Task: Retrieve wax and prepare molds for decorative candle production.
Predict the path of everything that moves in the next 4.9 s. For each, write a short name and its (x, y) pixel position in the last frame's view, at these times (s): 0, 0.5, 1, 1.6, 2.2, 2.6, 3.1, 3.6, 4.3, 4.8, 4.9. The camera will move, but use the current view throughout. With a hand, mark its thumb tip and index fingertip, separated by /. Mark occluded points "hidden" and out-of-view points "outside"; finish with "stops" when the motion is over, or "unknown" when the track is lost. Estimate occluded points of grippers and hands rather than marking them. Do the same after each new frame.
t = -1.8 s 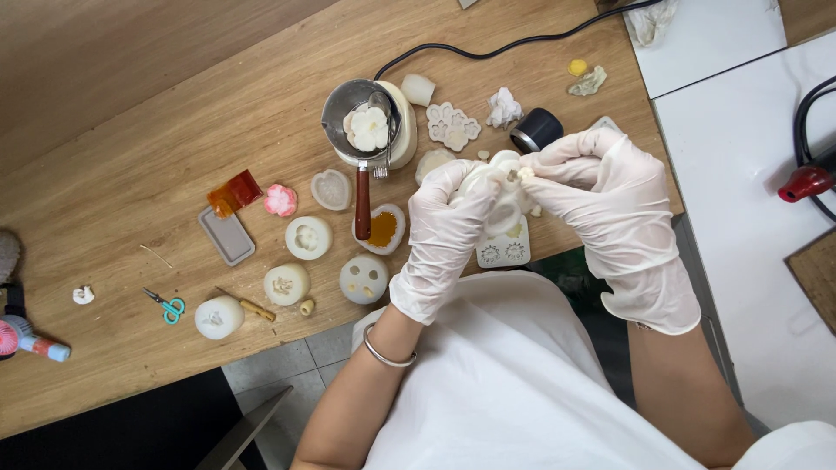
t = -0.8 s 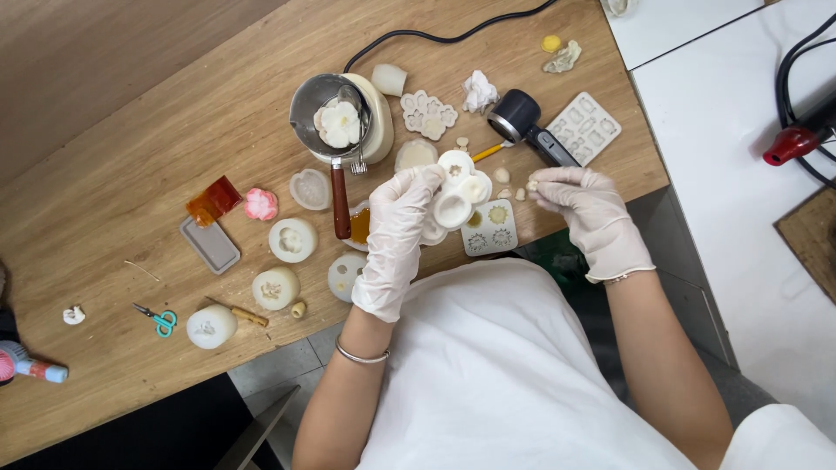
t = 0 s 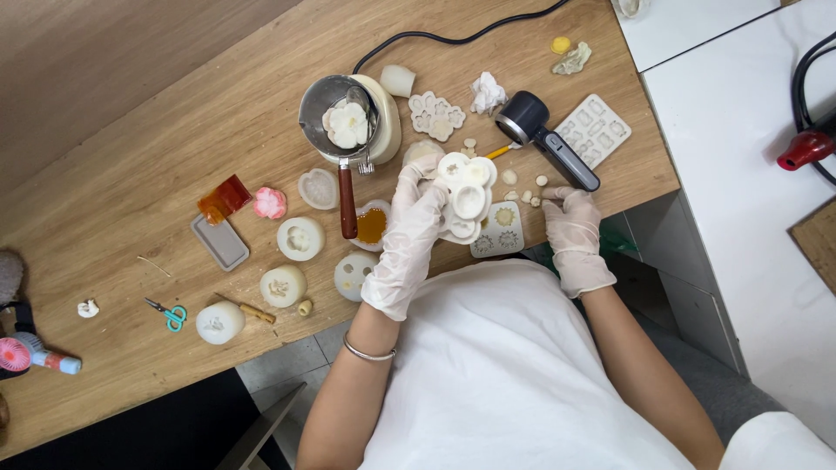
white multi-cavity silicone mold: (464, 196) (484, 205) (489, 210) (476, 177) (474, 205) (473, 203) (496, 208) (501, 213) (493, 201) (463, 194) (465, 193)
tiny cream wax bud: (478, 174) (486, 176) (495, 180) (487, 172) (479, 164) (479, 157) (503, 164) (508, 176) (515, 177) (499, 208) (502, 209)
left hand: (443, 188)/(441, 163) (464, 169)/(464, 164) (474, 164)/(483, 181) (469, 152)/(469, 163) (463, 164)/(476, 160) (467, 157)/(474, 172) (488, 160)/(493, 175) (503, 168)/(504, 181) (491, 164)/(492, 177) (457, 157)/(459, 167) (460, 156)/(462, 168)
right hand: (544, 201)/(546, 192) (503, 171)/(483, 173) (512, 167)/(485, 175) (474, 190)/(484, 160) (478, 177)/(494, 153) (483, 169)/(495, 145) (505, 181)/(515, 153) (503, 178)/(514, 164) (514, 186)/(517, 169) (504, 218)/(499, 210) (506, 220)/(499, 213)

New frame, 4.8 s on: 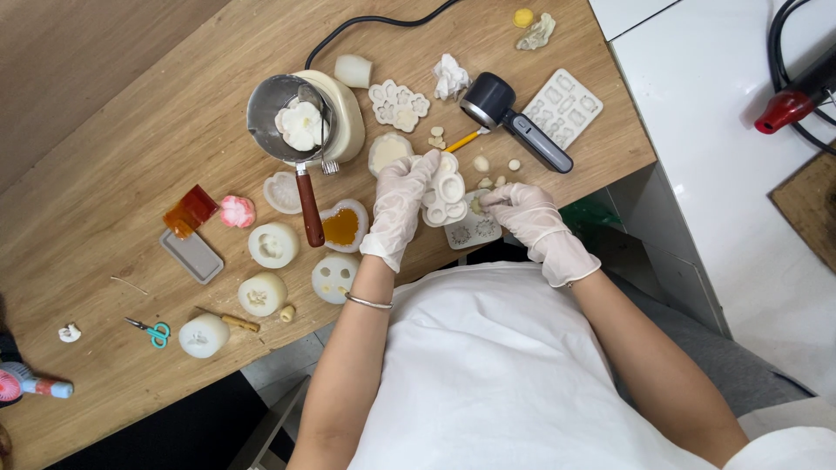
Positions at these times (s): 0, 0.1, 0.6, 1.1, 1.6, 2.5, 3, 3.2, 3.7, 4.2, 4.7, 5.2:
white multi-cavity silicone mold: (444, 191) (446, 190) (445, 189) (453, 194) (499, 198) (504, 183) (504, 186) (504, 192) (455, 210) (443, 218) (451, 206) (470, 195)
small cream wax rosette: hidden hidden hidden hidden hidden (500, 158) (499, 160) (504, 167) (534, 167) (521, 181) (520, 194) (520, 194)
left hand: (434, 153)/(437, 163) (437, 152)/(440, 164) (434, 154)/(440, 165) (442, 158)/(448, 168) (486, 164)/(496, 167) (496, 152)/(504, 170) (492, 150)/(507, 161) (489, 153)/(498, 155) (439, 176)/(447, 177) (421, 185)/(432, 187) (413, 179)/(431, 177) (406, 183)/(436, 177)
right hand: (488, 210)/(483, 202) (491, 213)/(483, 206) (492, 215)/(493, 193) (499, 206)/(502, 198) (522, 164)/(509, 169) (503, 168)/(516, 146) (506, 167)/(524, 137) (513, 173)/(524, 146) (561, 165)/(542, 167) (534, 179)/(528, 182) (556, 177)/(549, 190) (508, 196)/(488, 186)

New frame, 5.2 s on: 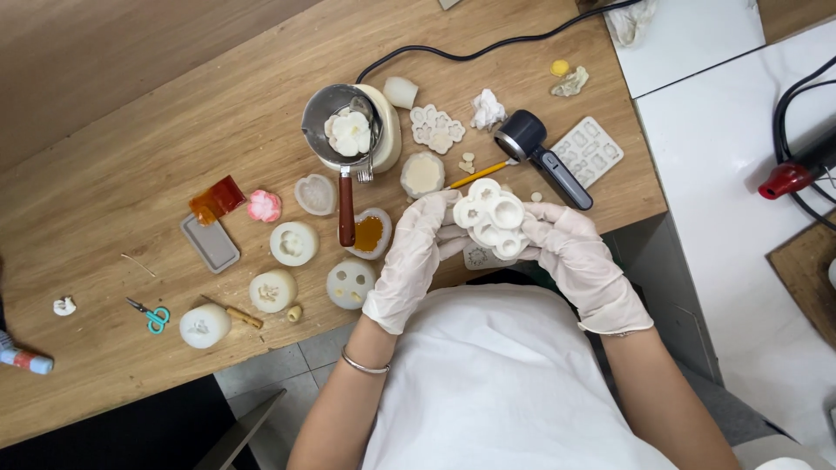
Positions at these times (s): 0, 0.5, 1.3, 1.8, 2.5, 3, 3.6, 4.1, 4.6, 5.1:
white multi-cavity silicone mold: (492, 217) (523, 225) (517, 201) (547, 208) (488, 201) (488, 195) (472, 190) (477, 189) (476, 189) (485, 199)
left hand: (437, 197)/(463, 196) (474, 256)/(455, 222) (466, 178)/(525, 178) (539, 218)/(547, 187) (467, 198)/(488, 188) (465, 191)/(485, 177) (451, 189)/(463, 177) (467, 194)/(470, 182) (460, 192)/(466, 175) (450, 199)/(469, 191)
right hand: (529, 222)/(509, 211) (554, 230)/(547, 208) (567, 232)/(554, 214) (584, 232)/(577, 210) (616, 122)/(613, 95) (553, 201)/(530, 194) (528, 199)/(528, 176) (507, 199)/(510, 193) (492, 214)/(501, 202) (525, 201)/(508, 188)

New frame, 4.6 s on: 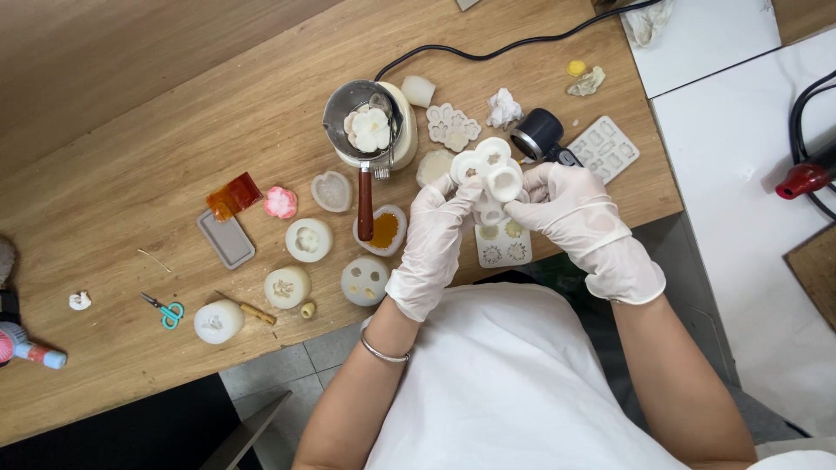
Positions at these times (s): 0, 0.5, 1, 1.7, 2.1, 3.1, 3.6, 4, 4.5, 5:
white multi-cavity silicone mold: (490, 178) (499, 187) (497, 199) (528, 180) (538, 174) hidden outside hidden hidden hidden
metal spoon: (389, 123) (389, 123) (389, 123) (389, 123) (389, 123) (389, 123) (389, 123) (389, 123) (389, 123) (381, 106)
left hand: (474, 180)/(481, 164) (464, 187)/(482, 180) (457, 248)/(464, 238) (449, 243)/(458, 233) (517, 193)/(519, 151) unknown
right hand: (505, 203)/(513, 192) (539, 189)/(522, 177) (526, 206)/(511, 192) (540, 188)/(539, 167) (583, 183)/(575, 153) unknown

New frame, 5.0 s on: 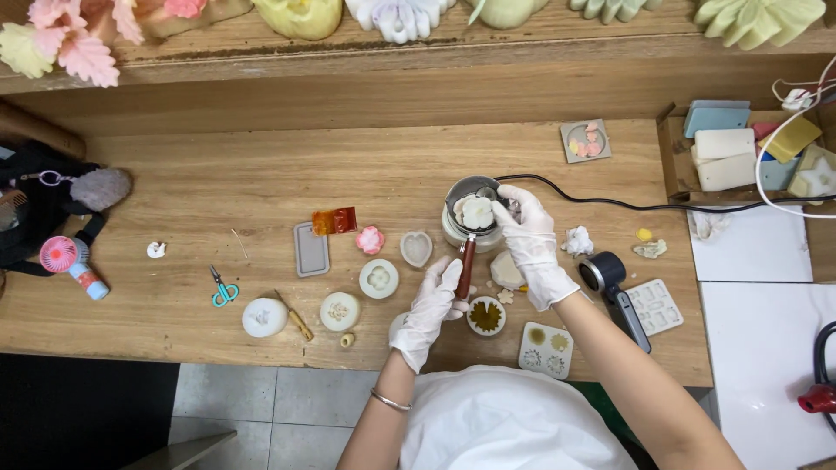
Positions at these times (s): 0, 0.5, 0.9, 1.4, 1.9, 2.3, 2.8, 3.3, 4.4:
metal spoon: (495, 200) (491, 182) (485, 206) (481, 211) (482, 193) (483, 191) (485, 191) (484, 199) (485, 191)
left hand: (459, 267)/(446, 260) (460, 255)/(464, 279) stops
right hand: (492, 206)/(499, 193) (514, 174)/(503, 174) (509, 234)/(490, 214) (501, 232)/(494, 212) (507, 226)/(488, 202) (501, 207)/(486, 188) (517, 183)/(506, 181) (506, 227)/(493, 210) (504, 212)/(491, 194)

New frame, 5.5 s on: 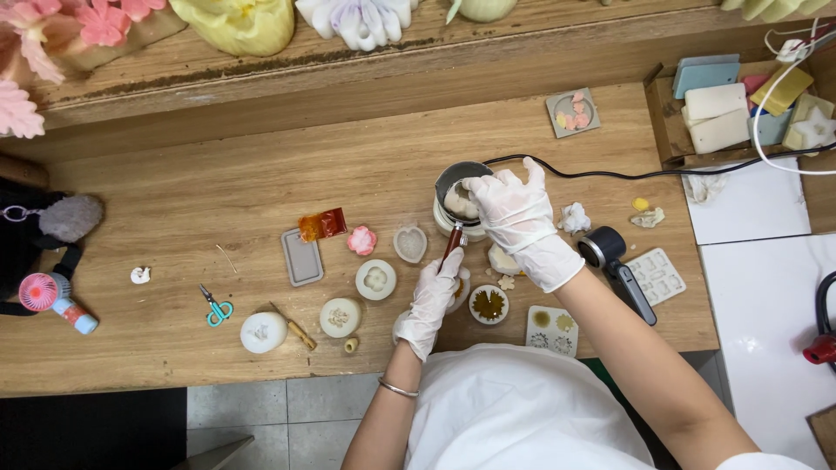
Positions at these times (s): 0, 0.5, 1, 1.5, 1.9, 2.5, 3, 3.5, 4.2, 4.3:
left hand: (458, 251)/(463, 274) (460, 249)/(464, 271) (459, 249)/(462, 270) (464, 248)/(468, 267) (458, 244)/(461, 260) (459, 234)/(460, 259) stops
right hand: (483, 194)/(469, 182) (476, 195)/(467, 181) (474, 198)/(468, 183) (483, 195)/(470, 179) (495, 210)/(477, 198) (487, 194)/(471, 184) (496, 197)/(481, 190) (487, 205)/(480, 195) (483, 196)/(472, 191) (480, 197)/(470, 192)

